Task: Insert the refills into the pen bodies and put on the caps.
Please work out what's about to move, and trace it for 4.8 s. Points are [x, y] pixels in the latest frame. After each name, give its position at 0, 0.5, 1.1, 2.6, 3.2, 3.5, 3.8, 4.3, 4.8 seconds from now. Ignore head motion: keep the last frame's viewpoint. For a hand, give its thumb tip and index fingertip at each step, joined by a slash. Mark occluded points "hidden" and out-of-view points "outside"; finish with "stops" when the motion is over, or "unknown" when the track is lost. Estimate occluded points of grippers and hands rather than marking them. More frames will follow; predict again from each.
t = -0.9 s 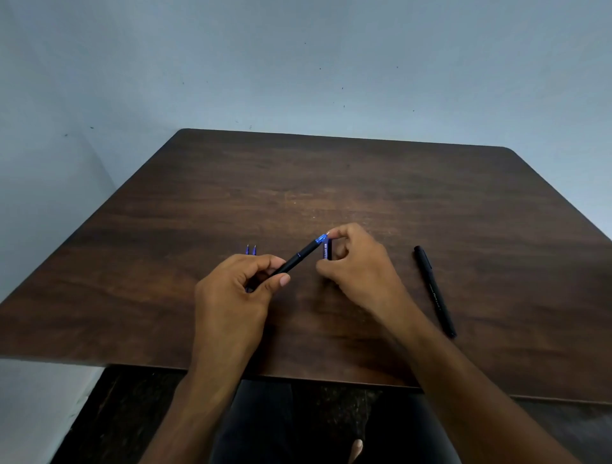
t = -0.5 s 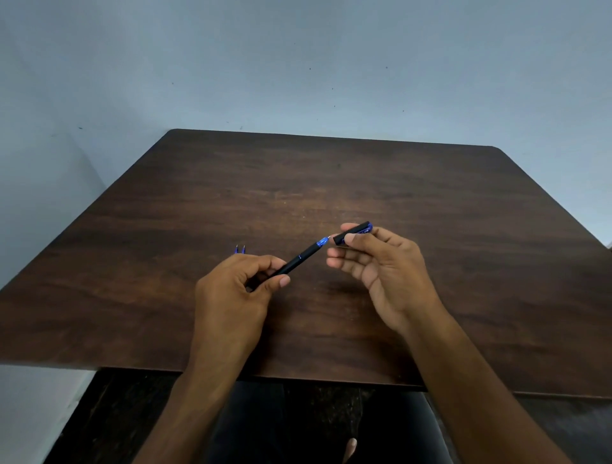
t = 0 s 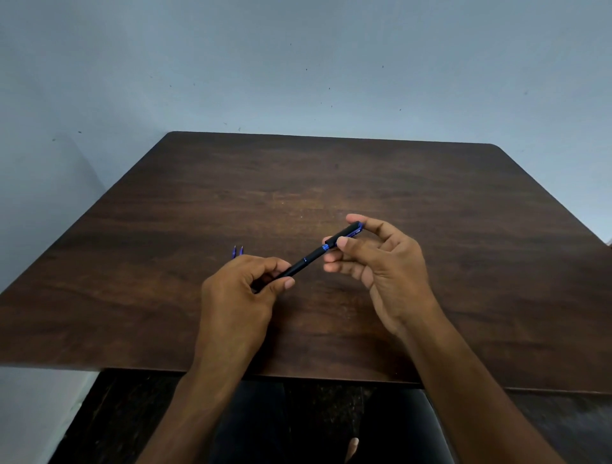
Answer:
black pen body with blue tip: [295, 268] [298, 267] [297, 266] [377, 293] [406, 295] [405, 292] [403, 296] [396, 295] [397, 293]
black pen cap with blue clip: [345, 234] [331, 245] [327, 247] [384, 248] [395, 253] stops
left hand: [290, 284]/[288, 262] [295, 275]/[293, 259] [289, 277]/[292, 260] [387, 280]/[382, 280] [390, 262]/[392, 257] [394, 256]/[396, 259] [398, 256]/[395, 259] [401, 257]/[395, 261] [389, 256]/[385, 259]
right hand: [342, 242]/[349, 219] [344, 243]/[347, 230] [337, 241]/[342, 234] [374, 256]/[384, 269] [381, 262]/[399, 269] [391, 264]/[404, 266] [392, 265]/[400, 271] [401, 268]/[405, 277] [403, 252]/[405, 261]

